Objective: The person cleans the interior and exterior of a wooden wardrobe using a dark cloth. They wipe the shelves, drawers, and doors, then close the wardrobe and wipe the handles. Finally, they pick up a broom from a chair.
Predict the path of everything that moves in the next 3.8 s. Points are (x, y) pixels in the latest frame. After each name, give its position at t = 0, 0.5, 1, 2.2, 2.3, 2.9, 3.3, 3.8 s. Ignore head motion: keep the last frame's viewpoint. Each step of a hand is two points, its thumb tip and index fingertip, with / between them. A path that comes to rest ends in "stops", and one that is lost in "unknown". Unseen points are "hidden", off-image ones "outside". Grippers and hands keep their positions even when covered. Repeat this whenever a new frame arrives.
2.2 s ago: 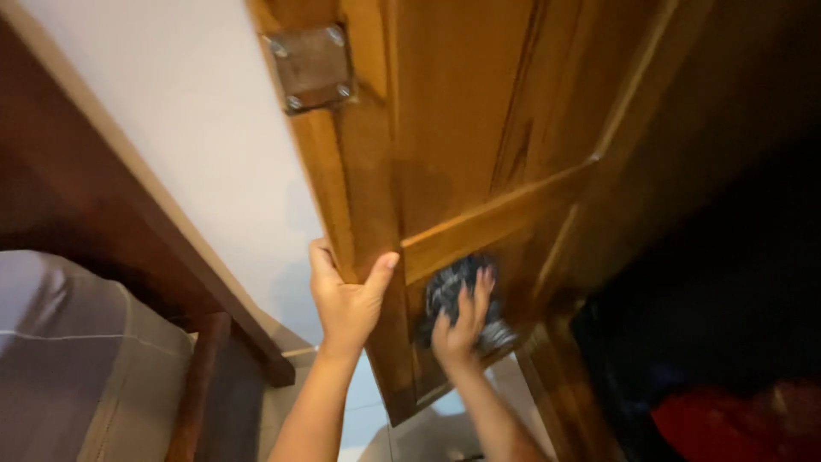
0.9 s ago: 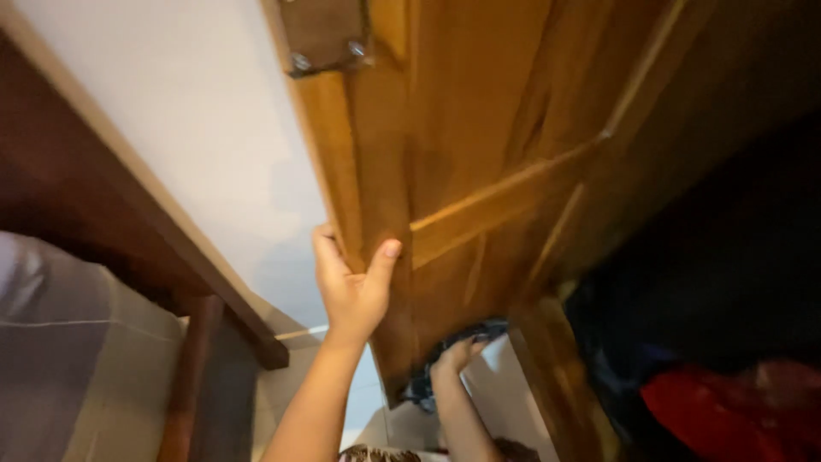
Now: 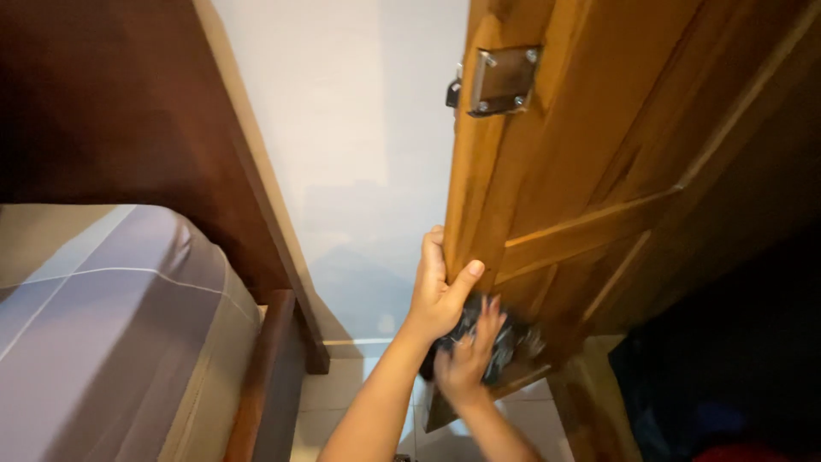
dark checked cloth: (481, 339) (478, 267) (547, 243) (599, 192) (700, 113) (527, 283) (481, 319) (513, 378)
wooden panelled wardrobe door: (577, 186) (596, 157) (575, 165) (609, 137) (596, 147) (590, 160) (584, 182) (578, 188)
left hand: (477, 262)/(461, 236) (391, 249)/(462, 244) (452, 252)/(445, 244) (444, 215)/(438, 209) (444, 217)/(439, 210) (433, 221)/(432, 215) (428, 222)/(428, 218) (425, 229)/(425, 226)
right hand: (447, 335)/(452, 327) (461, 266)/(473, 244) (551, 234)/(588, 208) (565, 169)/(550, 169) (691, 89)/(718, 29) (508, 276)/(494, 270) (456, 312)/(458, 306) (511, 392)/(489, 379)

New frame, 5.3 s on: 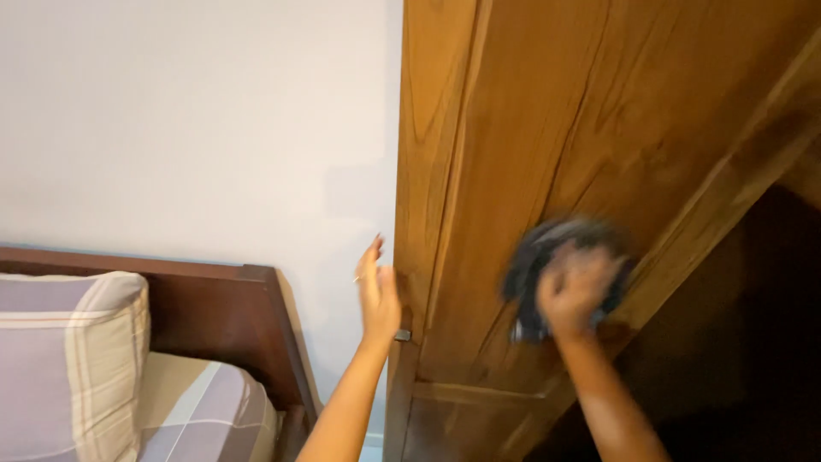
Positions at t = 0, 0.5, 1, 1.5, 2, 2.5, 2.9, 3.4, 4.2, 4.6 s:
dark checked cloth: (562, 276) (478, 244) outside outside outside outside outside outside outside outside
wooden panelled wardrobe door: (552, 193) (626, 186) stops
left hand: (381, 263)/(376, 239) (410, 275)/(380, 251) (612, 323)/(621, 309) (807, 391)/outside outside outside outside outside outside outside
right hand: (559, 262)/(566, 256) (455, 253)/(441, 240) outside outside outside outside outside outside unknown

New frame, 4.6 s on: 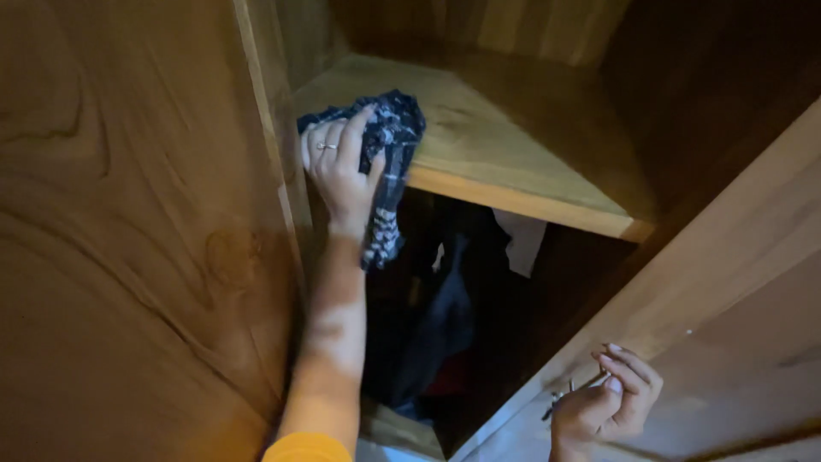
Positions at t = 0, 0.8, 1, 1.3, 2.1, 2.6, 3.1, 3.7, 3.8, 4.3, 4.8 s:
dark checked cloth: (378, 154) (506, 299) (457, 434) outside outside outside outside outside outside outside outside
wooden panelled wardrobe door: (135, 231) (135, 231) (135, 231) (135, 231) (214, 347) (368, 296) (396, 263) (394, 252) (394, 254) (389, 263) (383, 264)
left hand: (391, 145)/(367, 108) (467, 304)/(500, 275) (445, 414)/(462, 387) outside outside outside (498, 387)/(500, 387) (521, 356)/(517, 359) (522, 359)/(518, 361) (523, 364)/(517, 367) (521, 368)/(518, 369)
right hand: (612, 381)/(605, 359) (599, 455)/(583, 441) (525, 451)/(531, 413) outside outside outside/(436, 459) outside outside outside (492, 442)/(507, 427) (497, 402)/(513, 397)

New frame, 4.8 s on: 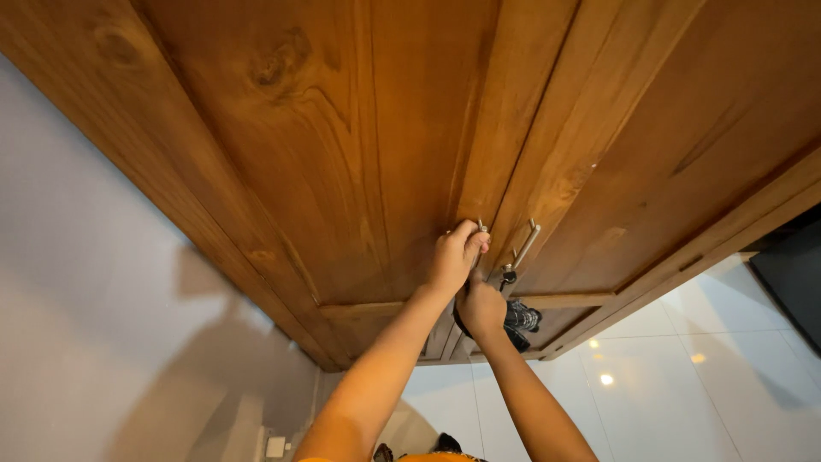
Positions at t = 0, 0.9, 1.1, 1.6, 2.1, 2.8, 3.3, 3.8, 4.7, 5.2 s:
dark checked cloth: (507, 321) (450, 327) (453, 329) (453, 331) (445, 329) (442, 331) (449, 331) (443, 335) (449, 333) (452, 339)
wooden panelled wardrobe door: (346, 173) (337, 177) (336, 175) (336, 181) (333, 185) (333, 193) (331, 196) (328, 197) (321, 207) (321, 207)
black-headed wardrobe key: hidden hidden hidden (465, 282) (470, 284) (468, 281) (470, 284) (467, 281) (448, 290) (449, 295)
left hand: (485, 232)/(481, 237) (482, 228)/(478, 231) (480, 228)/(476, 232) (478, 229)/(473, 234) (477, 228)/(472, 235) (475, 231)/(470, 236) (475, 232)/(471, 237) (470, 231)/(467, 235) (437, 295)/(436, 288) (441, 291)/(438, 288)
right hand: (461, 284)/(474, 279) (462, 277)/(450, 274) (460, 282)/(453, 280) (451, 275)/(455, 270) (458, 273)/(463, 270) (455, 273)/(466, 270) (454, 274)/(465, 272) (453, 273)/(463, 271) (459, 296)/(457, 281) (459, 300)/(456, 291)

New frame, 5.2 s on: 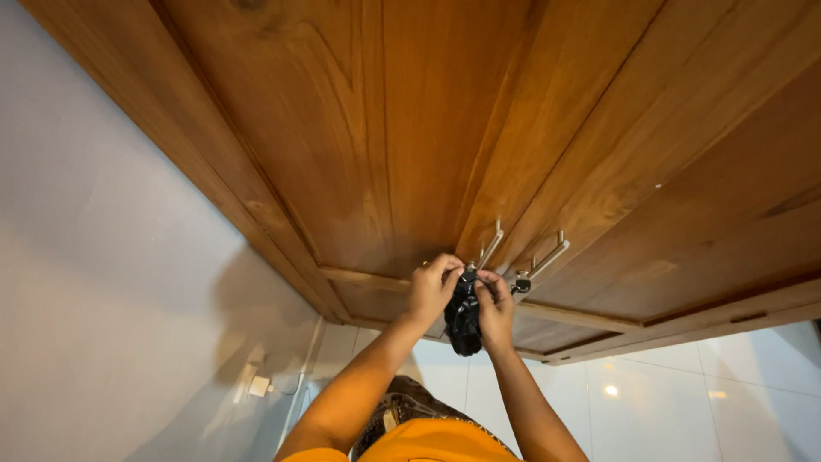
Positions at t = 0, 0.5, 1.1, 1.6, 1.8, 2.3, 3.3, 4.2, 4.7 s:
dark checked cloth: (463, 320) (467, 321) (468, 320) (466, 321) (467, 322) (468, 324) (455, 333) (448, 337) (456, 356)
wooden panelled wardrobe door: (359, 167) (366, 169) (365, 173) (362, 173) (357, 170) (355, 171) (347, 177) (343, 181) (533, 153)
black-headed wardrobe key: (470, 276) (473, 279) (467, 284) (464, 285) (464, 286) (465, 290) (457, 297) (458, 308) (483, 314)
left hand: (461, 270)/(459, 266) (466, 272)/(463, 270) (462, 275)/(457, 272) (461, 274)/(453, 273) (459, 273)/(447, 270) (459, 275)/(446, 272) (454, 288)/(443, 280) (450, 287)/(436, 282) (451, 287)/(442, 274)
right hand: (479, 283)/(478, 273) (485, 278)/(482, 277) (481, 282)/(479, 281) (480, 281)/(479, 284) (479, 282)/(477, 287) (480, 284)/(480, 292) (472, 289)/(465, 302) (468, 296)/(460, 308) (480, 311)/(470, 322)

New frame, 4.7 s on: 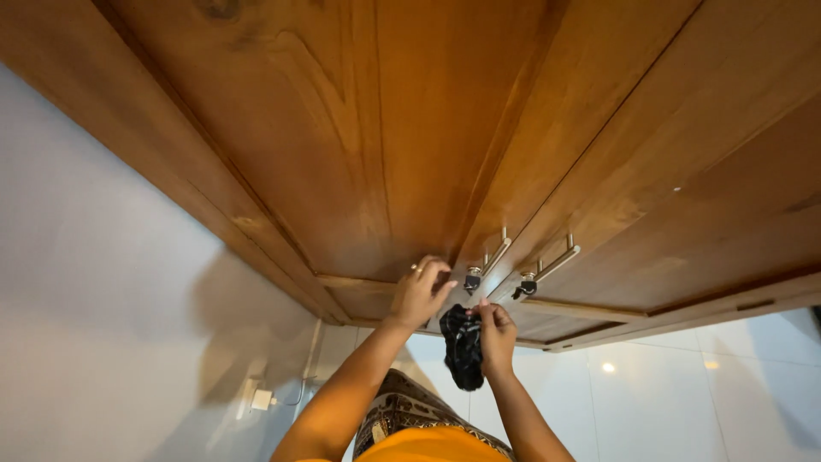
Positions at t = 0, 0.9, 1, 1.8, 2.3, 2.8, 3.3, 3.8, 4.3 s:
dark checked cloth: (463, 346) outside outside outside outside outside outside outside outside
left hand: (456, 282)/(446, 269) (541, 454)/(553, 452) outside outside outside outside outside outside outside
right hand: (485, 301)/(476, 312) outside outside outside outside outside outside outside outside

